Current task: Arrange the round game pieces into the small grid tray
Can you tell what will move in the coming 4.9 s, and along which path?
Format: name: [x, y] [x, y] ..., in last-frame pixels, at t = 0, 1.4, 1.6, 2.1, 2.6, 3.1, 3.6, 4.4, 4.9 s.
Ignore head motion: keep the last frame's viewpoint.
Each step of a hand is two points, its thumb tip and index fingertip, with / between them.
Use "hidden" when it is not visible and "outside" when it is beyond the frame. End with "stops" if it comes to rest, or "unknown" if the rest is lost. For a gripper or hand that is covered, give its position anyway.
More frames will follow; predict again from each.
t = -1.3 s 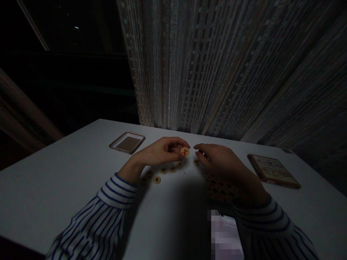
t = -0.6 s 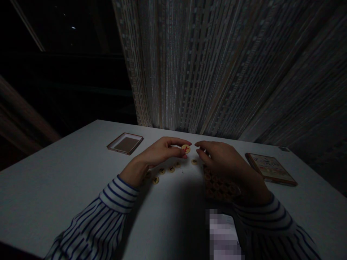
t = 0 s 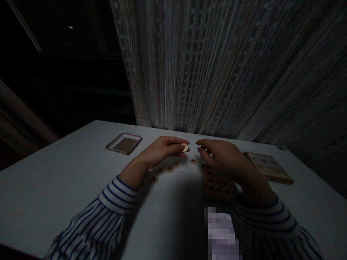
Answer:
round wooden game piece with red character: [185, 147] [191, 149] [192, 149] [197, 152] [208, 155] [213, 157] [216, 156] [225, 160] [225, 165]
left hand: [189, 149]/[190, 145] [193, 146]/[193, 145] [193, 147]/[194, 145] [200, 151]/[199, 148] [209, 152]/[206, 151] [214, 155]/[211, 154] [200, 162]/[200, 161] [203, 178]/[202, 171] [203, 179]/[205, 174]
right hand: [201, 149]/[195, 144] [215, 154]/[208, 148] [212, 156]/[204, 149] [207, 160]/[201, 151] [213, 160]/[206, 152] [215, 161]/[210, 155] [219, 161]/[214, 154] [227, 164]/[223, 160] [227, 169]/[224, 166]

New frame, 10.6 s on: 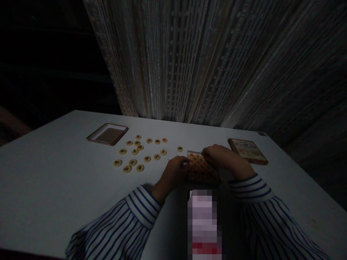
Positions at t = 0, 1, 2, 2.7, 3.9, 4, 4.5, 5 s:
round wooden game piece with red character: [164, 140] [164, 140] [164, 140] [164, 140] hidden hidden [168, 138] [174, 128]
left hand: [187, 165]/[190, 162] [187, 165]/[189, 161] [185, 157]/[187, 159] [181, 148]/[181, 149] [166, 139]/[164, 142] [166, 139]/[164, 143] [168, 137]/[166, 138] [176, 131]/[176, 128]
right hand: [208, 156]/[205, 159] [210, 157]/[205, 158] [210, 140]/[209, 141] [203, 140]/[200, 140] [186, 136]/[185, 136] [186, 136]/[186, 136] [187, 136]/[186, 135] [189, 133]/[187, 132]

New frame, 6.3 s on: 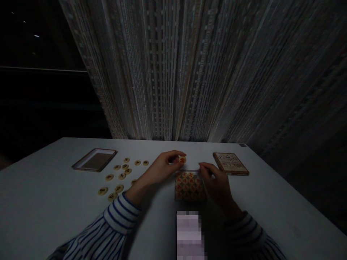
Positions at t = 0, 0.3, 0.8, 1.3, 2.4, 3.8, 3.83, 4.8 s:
round wooden game piece with red character: [182, 160] [186, 169] [184, 178] hidden hidden hidden hidden hidden
left hand: [185, 163]/[187, 157] [188, 170]/[189, 164] [185, 181]/[184, 178] [186, 182]/[187, 179] [180, 175]/[181, 174] [174, 178]/[176, 176] stops
right hand: [202, 168]/[198, 165] [205, 170]/[200, 167] [197, 176]/[193, 173] [191, 181]/[186, 178] [194, 180]/[192, 174] [198, 177]/[197, 175] stops

